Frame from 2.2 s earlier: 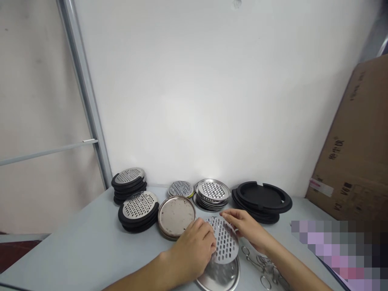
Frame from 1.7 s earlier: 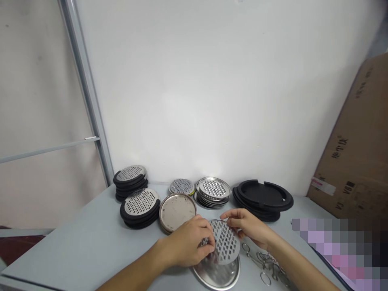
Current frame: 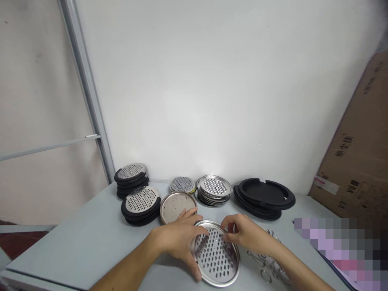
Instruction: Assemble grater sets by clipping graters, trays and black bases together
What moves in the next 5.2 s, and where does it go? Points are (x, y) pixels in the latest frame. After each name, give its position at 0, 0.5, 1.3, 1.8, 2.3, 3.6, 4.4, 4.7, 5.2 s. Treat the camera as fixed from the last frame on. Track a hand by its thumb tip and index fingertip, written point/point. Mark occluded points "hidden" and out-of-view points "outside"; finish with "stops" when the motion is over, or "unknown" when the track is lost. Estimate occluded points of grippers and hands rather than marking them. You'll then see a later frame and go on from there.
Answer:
left hand: (198, 288)/(210, 235) (197, 287)/(210, 233) outside/(209, 240) outside/(206, 241) outside/(205, 241) outside/(206, 252) stops
right hand: (227, 236)/(224, 232) (230, 257)/(221, 237) (230, 262)/(219, 237) (228, 262)/(217, 237) (228, 262)/(217, 236) (233, 263)/(218, 239) (229, 261)/(216, 237) (230, 264)/(216, 236) (231, 264)/(216, 237)

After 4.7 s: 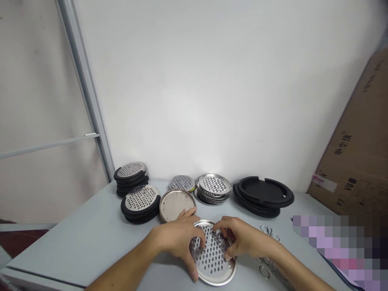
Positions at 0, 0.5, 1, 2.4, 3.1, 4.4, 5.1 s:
rimmed steel grater lid: (214, 184) (214, 184) (214, 184) (216, 186) (218, 198) (218, 238) (217, 246)
left hand: (196, 288)/(204, 251) (197, 289)/(204, 250) outside/(206, 249) (214, 245)/(205, 244) (199, 205)/(196, 210) (209, 285)/(215, 212) outside/(218, 221)
right hand: (228, 261)/(215, 234) (230, 261)/(215, 234) (224, 232)/(218, 229) (224, 194)/(221, 192) (235, 195)/(235, 195) (225, 215)/(223, 212) (225, 229)/(221, 223)

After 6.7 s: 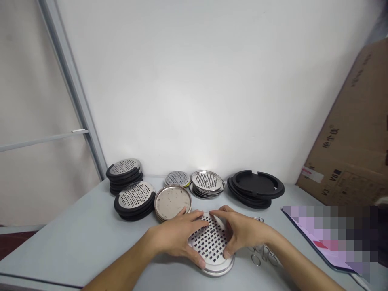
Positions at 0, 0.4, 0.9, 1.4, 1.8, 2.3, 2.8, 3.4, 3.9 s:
round black plastic base: (258, 184) (258, 184) (258, 184) (258, 184) (258, 184) (258, 184) (258, 184) (251, 181) (226, 187)
right hand: (230, 260)/(209, 214) (235, 271)/(209, 218) (235, 272)/(209, 221) (234, 271)/(210, 222) (234, 272)/(208, 221) (218, 210)/(217, 203) (246, 195)/(239, 185) (243, 194)/(235, 181) (226, 211)/(216, 197)

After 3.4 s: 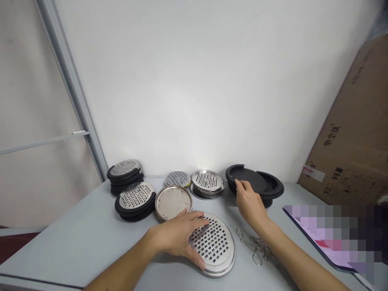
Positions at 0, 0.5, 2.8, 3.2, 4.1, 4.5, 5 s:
round steel tray: (212, 248) (212, 248) (214, 241) (241, 225) (232, 244) (227, 252) (222, 251)
rimmed steel grater lid: (212, 242) (212, 243) (214, 237) (240, 220) (232, 240) (227, 247) (222, 247)
round black plastic base: (252, 180) (227, 187) (194, 211) (199, 229) (206, 247) stops
left hand: (205, 277)/(211, 221) (213, 249)/(210, 209) (178, 197)/(179, 192) (179, 210)/(177, 201) (203, 281)/(198, 220) outside/(196, 221) (198, 286)/(194, 216)
right hand: (244, 193)/(236, 180) (228, 210)/(217, 196) (215, 219)/(219, 218) (248, 205)/(244, 203) (238, 218)/(234, 209) (245, 276)/(227, 214) outside/(225, 221)

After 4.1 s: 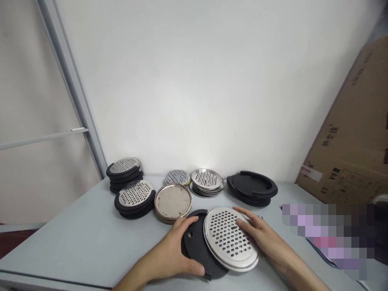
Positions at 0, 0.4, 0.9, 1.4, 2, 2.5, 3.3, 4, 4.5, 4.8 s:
round steel tray: (230, 242) (225, 249) (221, 248) (220, 249) (213, 246) (213, 245) (212, 247) stops
rimmed steel grater lid: (230, 238) (225, 244) (221, 244) (220, 246) (213, 242) (213, 242) (212, 244) stops
left hand: (202, 277)/(197, 218) (197, 287)/(195, 219) (197, 282)/(194, 214) unknown
right hand: (237, 216)/(233, 207) (242, 272)/(226, 212) (245, 290)/(224, 219) (244, 287)/(223, 222) (233, 286)/(216, 221) (237, 276)/(221, 217) (233, 279)/(221, 219) (233, 289)/(218, 222) (235, 285)/(220, 228) (235, 282)/(218, 231)

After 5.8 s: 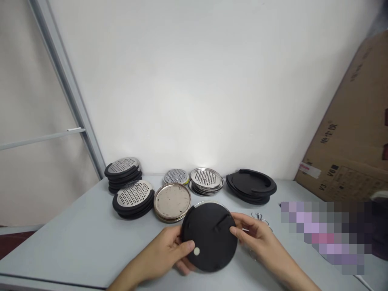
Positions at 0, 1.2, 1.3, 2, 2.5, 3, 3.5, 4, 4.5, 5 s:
round black plastic base: (209, 237) (208, 253) stops
small wire clip: hidden (244, 232) (244, 232) (244, 232) (239, 230) (238, 229) (234, 233) (233, 234) (232, 234) (244, 235)
left hand: (196, 243)/(197, 241) (190, 237)/(186, 235) (189, 237)/(186, 235) (189, 228)/(185, 227) (195, 228)/(194, 234) stops
right hand: (231, 226)/(222, 214) (216, 232)/(210, 218) (216, 232)/(210, 220) (246, 216)/(243, 214) (240, 227)/(240, 228) (243, 232)/(236, 229) (241, 239)/(234, 236) (243, 241)/(236, 239) (240, 237)/(232, 237) (250, 216)/(246, 220)

